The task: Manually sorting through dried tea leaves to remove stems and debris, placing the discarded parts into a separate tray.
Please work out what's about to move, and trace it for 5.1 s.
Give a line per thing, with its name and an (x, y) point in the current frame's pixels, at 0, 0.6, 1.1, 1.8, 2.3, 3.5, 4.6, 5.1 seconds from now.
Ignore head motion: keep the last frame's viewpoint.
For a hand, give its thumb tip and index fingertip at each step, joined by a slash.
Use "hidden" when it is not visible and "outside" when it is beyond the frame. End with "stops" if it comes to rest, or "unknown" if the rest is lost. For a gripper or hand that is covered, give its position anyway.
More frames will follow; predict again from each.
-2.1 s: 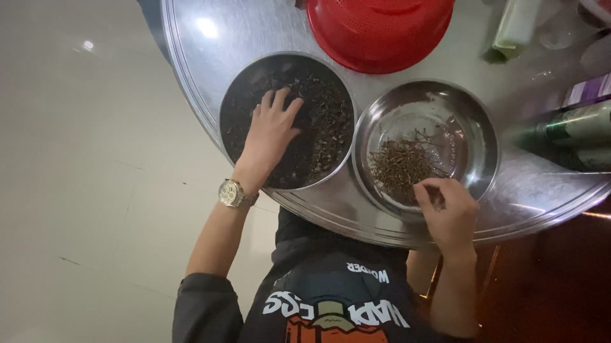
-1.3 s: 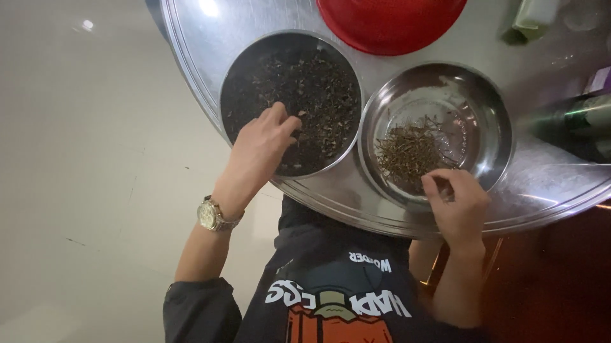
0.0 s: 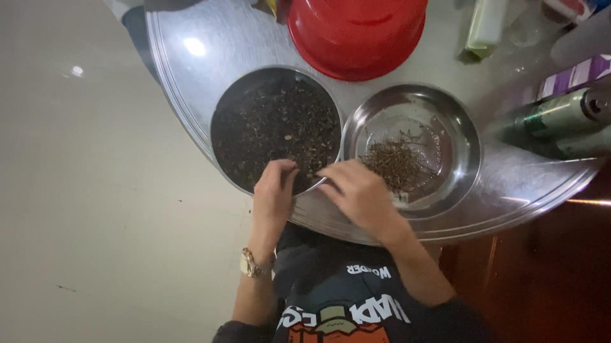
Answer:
small dried tea stem: hidden (291, 171) (293, 169) (295, 170) (317, 176) hidden hidden hidden
left hand: (294, 171)/(294, 166) (288, 174)/(288, 169) (293, 175)/(291, 169) (289, 174)/(291, 169) (281, 172)/(286, 168) (279, 177)/(270, 178) (281, 159)/(273, 137) (278, 158)/(277, 154)
right hand: (318, 185)/(319, 176) (294, 173)/(292, 173) (294, 171)/(295, 172) (298, 169)/(302, 165) (317, 180)/(319, 174) (312, 123)/(312, 123) (376, 148)/(387, 149) (316, 140)/(316, 132)

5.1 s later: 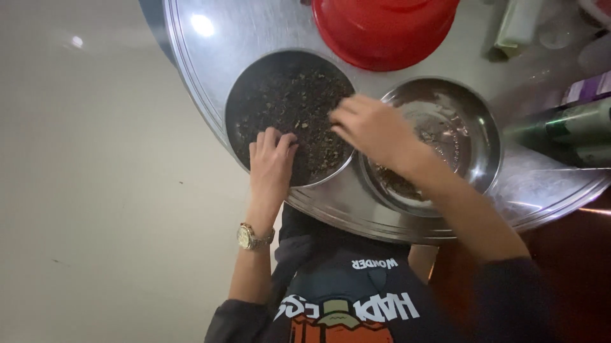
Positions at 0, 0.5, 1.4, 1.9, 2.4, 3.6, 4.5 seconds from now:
left hand: (293, 146)/(293, 141) (295, 145)/(292, 140) (304, 140)/(307, 142) (305, 138)/(310, 139) (294, 137)/(298, 138) (282, 145)/(282, 146) (290, 140)/(291, 135)
right hand: (335, 130)/(336, 122) (321, 121)/(318, 118) (312, 143)/(307, 134) (314, 142)/(310, 136) (330, 135)/(323, 129) (309, 112)/(307, 107) (314, 128)/(308, 119)

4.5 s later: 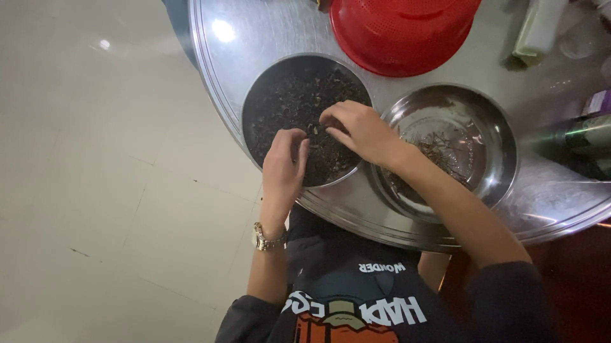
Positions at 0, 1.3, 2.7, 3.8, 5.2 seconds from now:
left hand: (304, 140)/(305, 135) (303, 137)/(295, 123) (301, 116)/(297, 112) (313, 117)/(303, 115) (313, 138)/(314, 127)
right hand: (328, 129)/(322, 120) (436, 182)/(433, 170) (420, 192)/(417, 192) (418, 192)/(415, 190) (409, 195)/(408, 193)

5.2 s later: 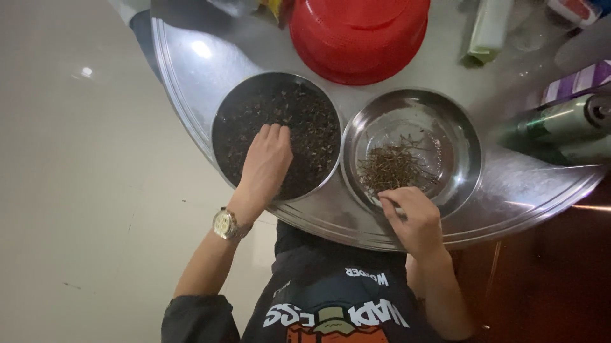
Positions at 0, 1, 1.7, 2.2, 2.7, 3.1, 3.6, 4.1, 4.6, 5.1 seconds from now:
left hand: (283, 152)/(283, 141) (393, 197)/(399, 203) (291, 177)/(282, 173) (280, 193)/(267, 182) (280, 193)/(272, 188) (248, 148)/(248, 142) (252, 138)/(255, 136) (253, 140)/(252, 138) (258, 136)/(255, 137) (261, 136)/(258, 135)
right hand: (379, 199)/(378, 198) (397, 194)/(395, 198) (406, 173)/(414, 171) (272, 127)/(270, 123) (275, 125)/(275, 122) (285, 140)/(283, 134) (349, 161)/(347, 158) (403, 185)/(402, 179) (394, 194)/(394, 190) (385, 197)/(387, 194)

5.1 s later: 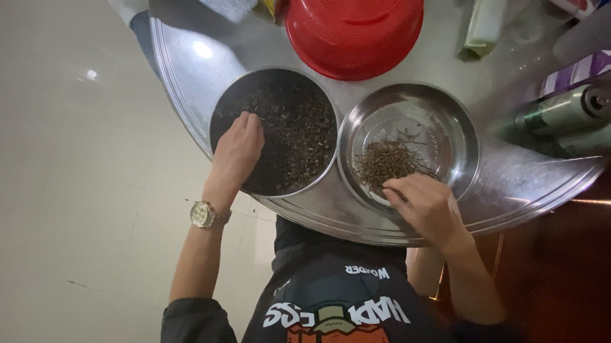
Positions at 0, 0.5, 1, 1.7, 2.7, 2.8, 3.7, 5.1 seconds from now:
left hand: (259, 132)/(257, 131) (256, 131)/(259, 129) (255, 128)/(253, 124) (259, 120)/(258, 117) (257, 125)/(255, 115) (258, 125)/(256, 116) (262, 134)/(261, 134) (395, 182)/(400, 175)
right hand: (383, 190)/(385, 188) (380, 189)/(383, 187) (374, 191)/(377, 188) (372, 190)/(375, 187) (376, 192)/(378, 187) (376, 191)/(378, 188) (373, 190)/(376, 188) (424, 179)/(424, 181)

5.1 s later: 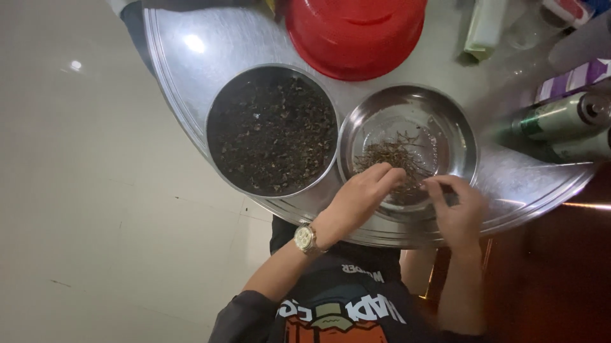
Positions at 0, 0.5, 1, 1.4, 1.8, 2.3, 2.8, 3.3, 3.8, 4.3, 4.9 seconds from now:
handful of dark dried tea leaves: hidden hidden hidden hidden hidden (263, 146) (273, 139) (261, 130) (262, 130) (258, 141) (257, 142)
left hand: (398, 183)/(404, 176) (402, 198)/(423, 181) (420, 191)/(420, 175) (380, 209)/(373, 210) (312, 197)/(310, 190) (277, 168)/(243, 131) (284, 161)/(253, 118) (276, 146)/(245, 113) (261, 133)/(252, 113) (235, 132)/(250, 118) (240, 144)/(249, 121)
right hand: (426, 180)/(426, 182) (447, 168)/(442, 164) (431, 156)/(432, 158) (303, 167)/(274, 148) (265, 171)/(237, 153) (271, 141)/(252, 131) (290, 155)/(262, 112) (273, 137)/(255, 109) (260, 131)/(249, 107) (261, 113)/(253, 109) (276, 155)/(276, 150)

